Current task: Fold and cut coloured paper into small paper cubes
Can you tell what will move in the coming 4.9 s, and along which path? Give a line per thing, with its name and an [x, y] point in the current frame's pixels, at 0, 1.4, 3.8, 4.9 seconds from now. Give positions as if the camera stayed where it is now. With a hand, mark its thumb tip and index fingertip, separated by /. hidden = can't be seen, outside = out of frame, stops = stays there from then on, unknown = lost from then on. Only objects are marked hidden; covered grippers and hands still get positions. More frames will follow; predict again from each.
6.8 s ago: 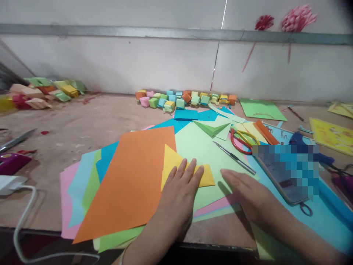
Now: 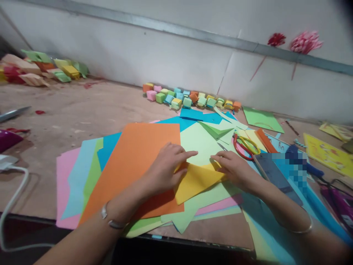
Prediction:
yellow folded paper sheet: [197, 180] [201, 152] [194, 165] [194, 166]
yellow paper strip: [214, 167] [233, 133] stops
left hand: [185, 164]/[197, 154] [189, 160]/[190, 140] [189, 182]/[202, 169] [189, 181]/[202, 169]
right hand: [221, 167]/[211, 162] [221, 163]/[216, 165] [238, 161]/[225, 157] [241, 163]/[228, 159]

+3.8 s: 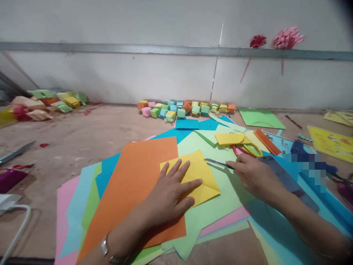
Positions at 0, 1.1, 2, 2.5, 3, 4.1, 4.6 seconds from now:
slim metal knife: [226, 165] [228, 167] [229, 168] [229, 164] [221, 158] [231, 190] [231, 195]
left hand: [190, 198]/[202, 182] [190, 197]/[202, 182] [190, 197]/[202, 183] [190, 197]/[202, 183] [191, 197]/[202, 182] [191, 196]/[209, 189] [202, 203]/[212, 189]
right hand: [239, 168]/[226, 164] [243, 169]/[229, 166] [241, 169]/[229, 168] [241, 167]/[230, 165] [232, 161]/[222, 156] [243, 183]/[230, 187] [242, 198]/[233, 196]

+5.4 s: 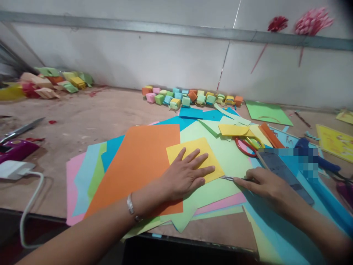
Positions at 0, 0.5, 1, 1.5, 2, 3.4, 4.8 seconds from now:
yellow folded paper sheet: [195, 162] [195, 162] [194, 162] [195, 163] [195, 160] [176, 185] [176, 185]
slim metal knife: [234, 179] [218, 187] [204, 192] [202, 193] [229, 166] [239, 179] hidden
light green creased paper square: [212, 128] [212, 128] [212, 128] [212, 128] [212, 128] [204, 139] [201, 167]
left hand: [205, 179]/[214, 169] [206, 179]/[214, 169] [206, 179]/[214, 169] [205, 178]/[213, 169] [205, 179]/[212, 168] [181, 140]/[183, 141] [189, 156]/[188, 136]
right hand: [250, 182]/[232, 178] [229, 190]/[216, 187] [212, 196]/[204, 194] [201, 199]/[192, 197] [237, 177]/[224, 166] [227, 131]/[223, 135] [215, 162]/[214, 140]

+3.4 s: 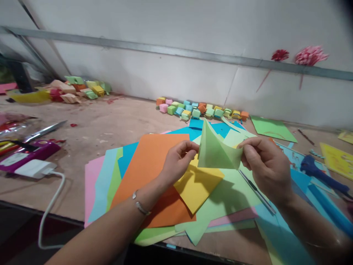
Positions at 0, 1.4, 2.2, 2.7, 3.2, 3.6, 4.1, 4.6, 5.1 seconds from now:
slim metal knife: [257, 191] hidden [248, 182] [251, 178] [254, 174] [236, 181] [233, 183] stops
light green creased paper square: [216, 151] [211, 178] [205, 169] [206, 170] [201, 170] [200, 169] [194, 173] [193, 175] [194, 178]
left hand: [198, 151]/[199, 151] [204, 167]/[201, 147] [198, 159]/[193, 156] [198, 158]/[192, 155] [195, 154]/[192, 152] [197, 161]/[200, 150] [207, 184]/[215, 174] [214, 185]/[219, 173] [207, 196]/[216, 179]
right hand: [243, 145]/[239, 149] [229, 174]/[227, 152] [260, 189]/[251, 183] unknown

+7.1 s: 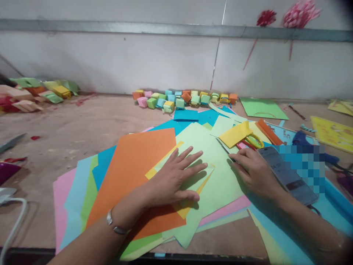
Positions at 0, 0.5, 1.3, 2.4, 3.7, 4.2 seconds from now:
light green creased paper square: [185, 175] [186, 175] [171, 145] [179, 146] [206, 166] [204, 170]
light green creased paper square: hidden hidden hidden [209, 168] [199, 133] [199, 133]
left hand: [201, 200]/[206, 166] [183, 167]/[180, 145] [165, 141]/[161, 139] [173, 144]/[169, 145] [192, 163]/[190, 154] [185, 162]/[180, 161]
right hand: [235, 161]/[227, 157] [222, 192]/[215, 194] [195, 209]/[196, 201] [222, 160]/[224, 141] [224, 179]/[213, 174] [225, 168]/[221, 168]

